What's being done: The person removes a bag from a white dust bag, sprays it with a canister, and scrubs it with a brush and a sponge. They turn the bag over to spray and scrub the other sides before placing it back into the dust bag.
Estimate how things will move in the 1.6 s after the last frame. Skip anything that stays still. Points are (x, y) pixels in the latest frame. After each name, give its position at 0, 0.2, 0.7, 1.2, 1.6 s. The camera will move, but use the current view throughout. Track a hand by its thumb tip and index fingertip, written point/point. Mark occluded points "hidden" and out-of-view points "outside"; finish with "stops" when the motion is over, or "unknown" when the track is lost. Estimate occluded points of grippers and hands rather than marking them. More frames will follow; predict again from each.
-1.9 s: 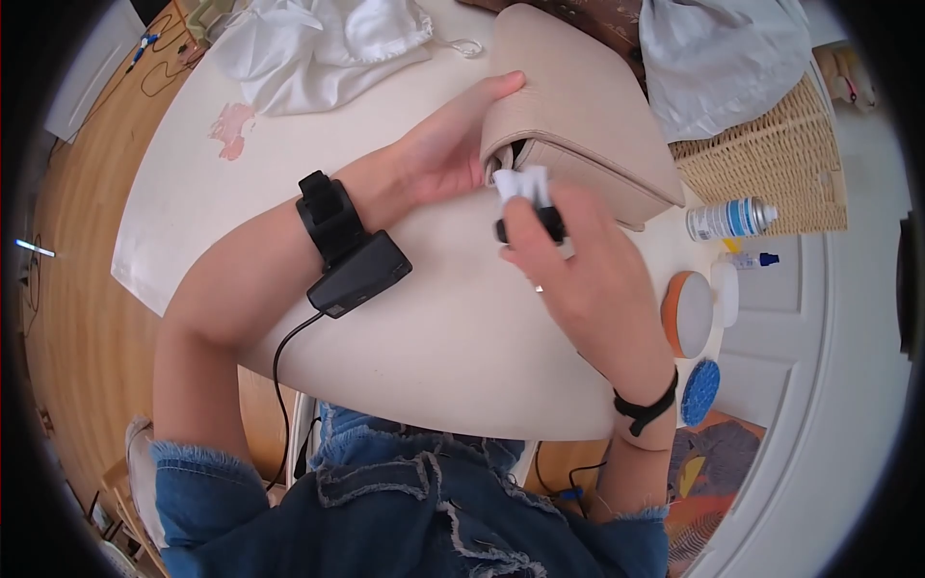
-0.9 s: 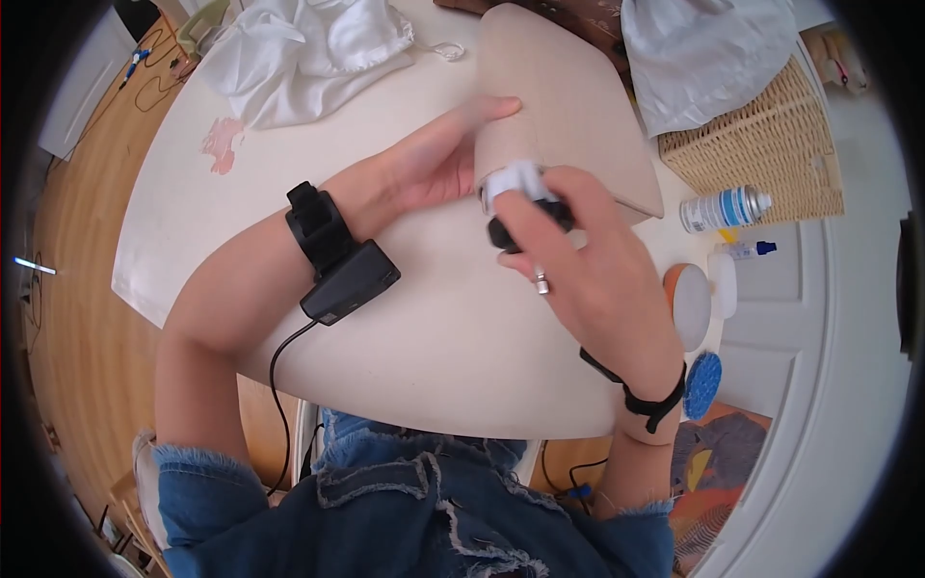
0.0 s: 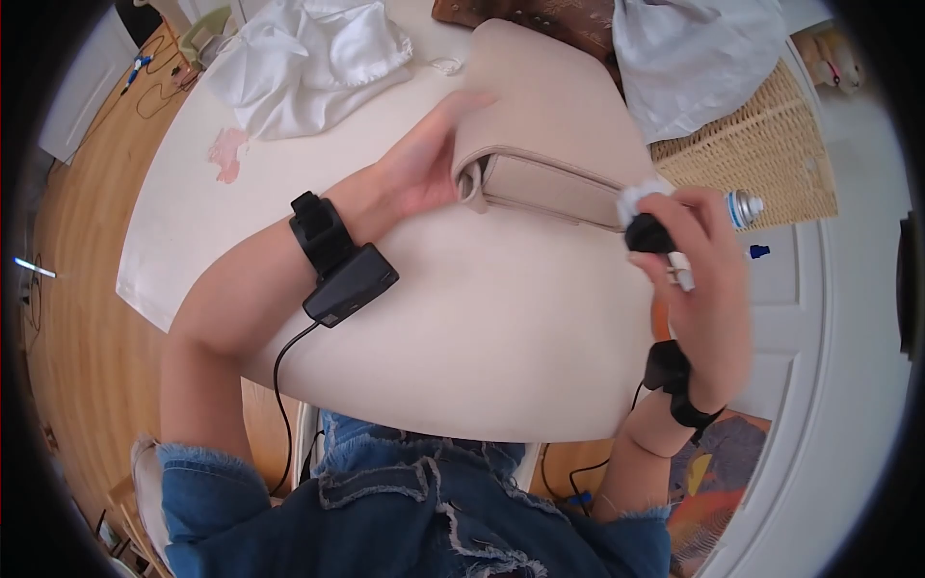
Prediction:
black round brush with white bristles: (650, 227) (554, 237) (621, 232) (700, 212) (703, 277)
left hand: (484, 91)/(519, 118) (476, 92)/(513, 116) (445, 76)/(508, 95) (450, 81)/(506, 104) (455, 119)/(500, 140)
right hand: (629, 261)/(631, 209) (567, 283)/(551, 244) (619, 280)/(627, 227) (691, 248)/(695, 193) (695, 314)/(696, 254)

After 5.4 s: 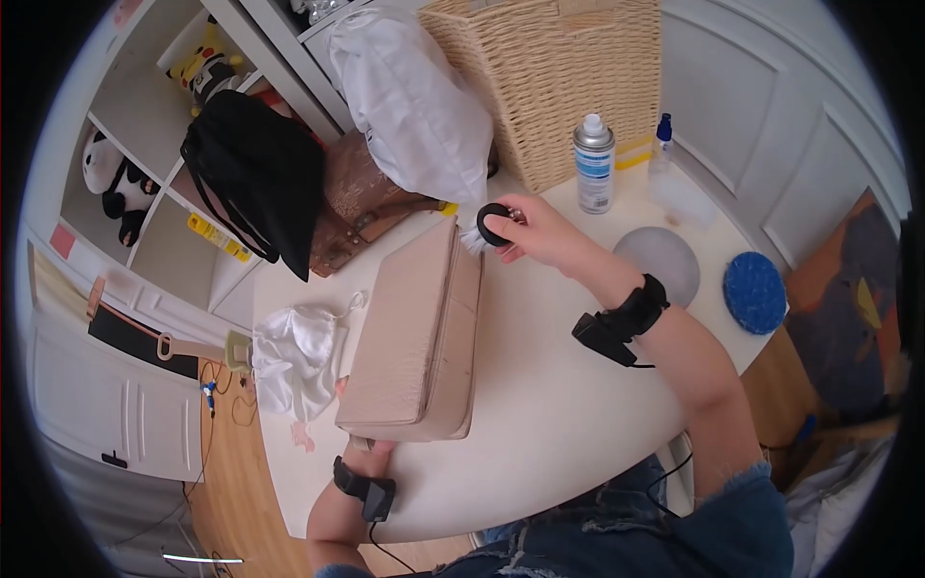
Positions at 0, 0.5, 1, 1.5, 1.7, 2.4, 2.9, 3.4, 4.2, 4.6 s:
black round brush with white bristles: (490, 225) (471, 250) (485, 242) (487, 229) (475, 242) (489, 228) (482, 264) (494, 254) (480, 390) (460, 367)
left hand: (343, 374)/(383, 355) (336, 380)/(375, 359) (342, 377)/(374, 359) (338, 379)/(375, 358) (343, 382)/(372, 368) (337, 377)/(377, 355) (344, 379)/(382, 362) (344, 378)/(383, 359) (360, 381)/(387, 367) (361, 378)/(404, 362)
right hand: (481, 227)/(476, 223) (467, 246)/(455, 253) (477, 245)/(476, 235) (478, 228)/(471, 230) (467, 256)/(464, 237) (477, 228)/(481, 224) (477, 266)/(471, 275) (479, 254)/(494, 252) (494, 416)/(475, 376) (483, 390)/(465, 347)

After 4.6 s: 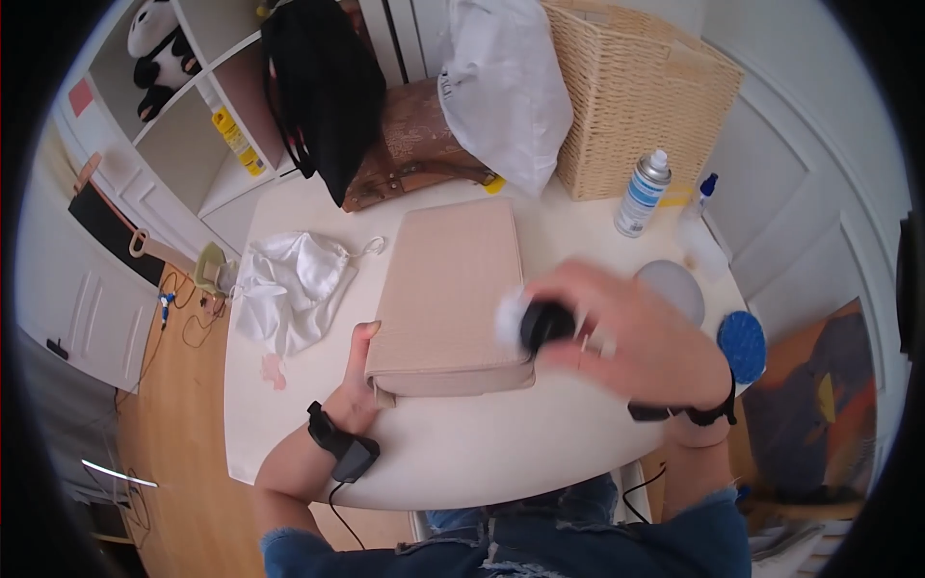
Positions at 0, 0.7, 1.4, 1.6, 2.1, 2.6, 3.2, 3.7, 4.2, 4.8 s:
beige leather handbag: (452, 299) (457, 299) (456, 306) (450, 308) (442, 310) (428, 314) stops
black round brush with white bristles: (538, 324) (551, 213) (557, 228) stops
orange and grey round sponge: (671, 292) (671, 292) (656, 305) (663, 304) (466, 403) (483, 389) (465, 398) (459, 412) (495, 379) (534, 371)
left hand: (372, 322)/(419, 318) (391, 319)/(427, 319) stops
right hand: (557, 350)/(551, 305) (553, 226)/(555, 202) (657, 314)/(676, 273) (666, 303)/(687, 269) (518, 419)/(501, 374) (530, 398)/(513, 367) (516, 404)/(493, 385) (513, 410)/(484, 392) (535, 385)/(523, 351) (579, 371)/(570, 345)

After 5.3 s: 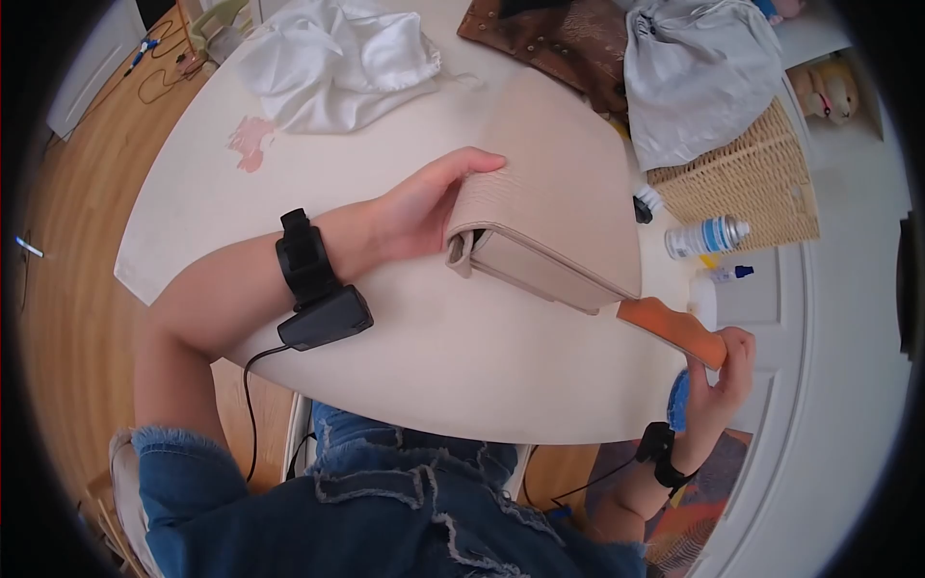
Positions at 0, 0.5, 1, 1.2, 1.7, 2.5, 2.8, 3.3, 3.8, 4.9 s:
beige leather handbag: (551, 199) (552, 202) (538, 219) (537, 234) (541, 160) (534, 163) (534, 158) (529, 155) (525, 155) (521, 158)
orange and grey round sponge: (672, 331) (658, 328) (655, 352) (633, 363) (591, 237) (602, 233) (573, 222) (581, 218) (585, 224) (623, 212)
left hand: (499, 158)/(527, 188) (492, 157)/(519, 190) (470, 143)/(505, 178) (469, 157)/(494, 192) (421, 96)/(468, 134) (429, 126)/(463, 143) (427, 115)/(465, 137) (417, 109)/(460, 133) (413, 112)/(462, 136) (410, 111)/(453, 135)
right hand: (691, 352)/(713, 336) (681, 338)/(700, 321) (683, 341)/(706, 318) (659, 344)/(680, 317) (620, 264)/(652, 228) (631, 262)/(652, 225) (619, 252)/(638, 211) (625, 243)/(642, 217) (630, 246)/(648, 215) (655, 229)/(673, 197)

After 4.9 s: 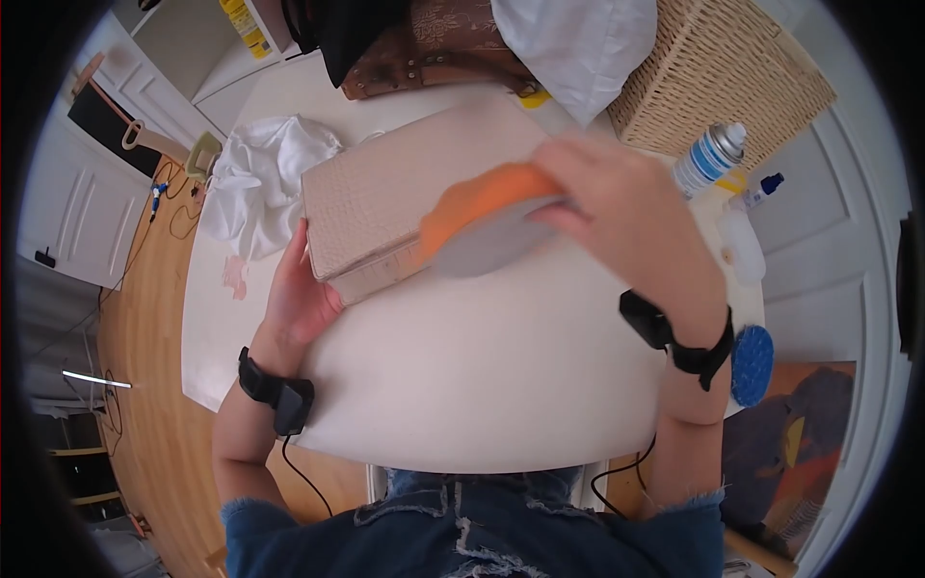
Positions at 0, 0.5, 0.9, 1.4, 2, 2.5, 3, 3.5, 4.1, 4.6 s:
beige leather handbag: (426, 195) (429, 193) (433, 198) (433, 198) (430, 197) (423, 198) (417, 199) (421, 202) (404, 206) (444, 223)
orange and grey round sponge: (491, 220) (490, 228) (648, 131) (583, 182) (600, 165) (589, 171) (477, 229) (475, 250) (681, 256) (680, 255)
left hand: (300, 220)/(354, 211) (302, 219)/(356, 212) (301, 219)/(356, 212) (302, 219)/(356, 212) (301, 218)/(357, 212) (302, 218)/(357, 211) (303, 220)/(358, 213) (309, 224)/(365, 216) (327, 245)/(366, 225) (329, 258)/(369, 236)
right hand: (557, 212)/(551, 165) (547, 218)/(543, 179) (688, 153)/(694, 111) (624, 181)/(625, 144) (635, 161)/(638, 129) (621, 172)/(622, 133) (509, 245)/(500, 200) (501, 251)/(498, 201) (709, 258)/(722, 241) (576, 198)/(563, 206)

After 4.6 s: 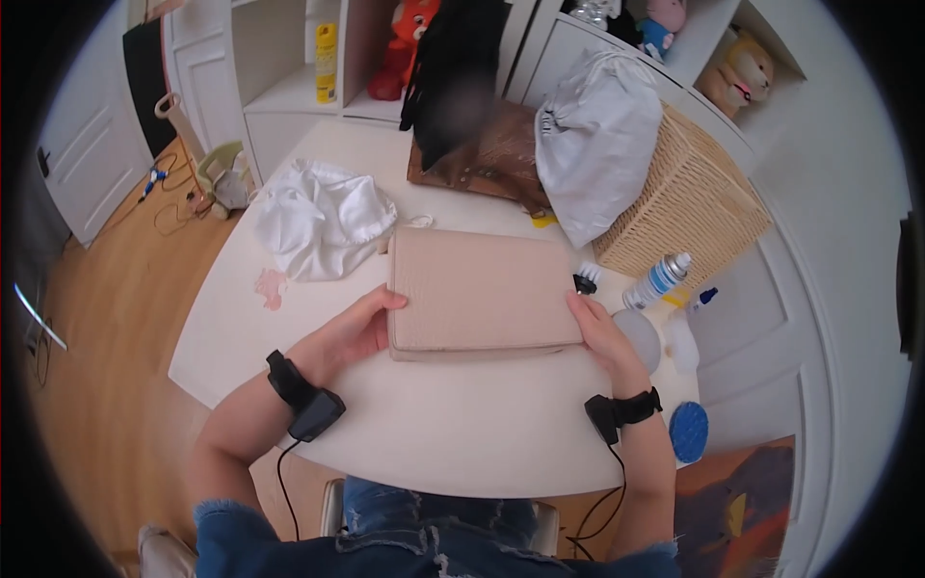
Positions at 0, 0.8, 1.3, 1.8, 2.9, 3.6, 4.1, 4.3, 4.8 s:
beige leather handbag: (483, 295) (504, 304) (533, 291) (525, 277) (509, 252) stops
black round brush with white bristles: (585, 280) (585, 280) (585, 280) (585, 280) (640, 249) (579, 300) (584, 305) (584, 305) hidden
blue and white spray can: (655, 283) (655, 283) (655, 283) (655, 283) (655, 283) (655, 283) (656, 282) (657, 274) (543, 317)
left hand: (403, 295)/(424, 291) (443, 318)/(444, 261) (497, 355)/(558, 321) (484, 321)/(520, 279) (467, 298)/(491, 236) unknown
right hand: (571, 294)/(557, 300) (567, 322)/(550, 323) (574, 323)/(561, 327) (572, 339)/(571, 324) (616, 272)/(625, 231) (571, 310)/(571, 284) (673, 259)/(708, 244) (656, 258)/(691, 239) (544, 309)/(569, 263)

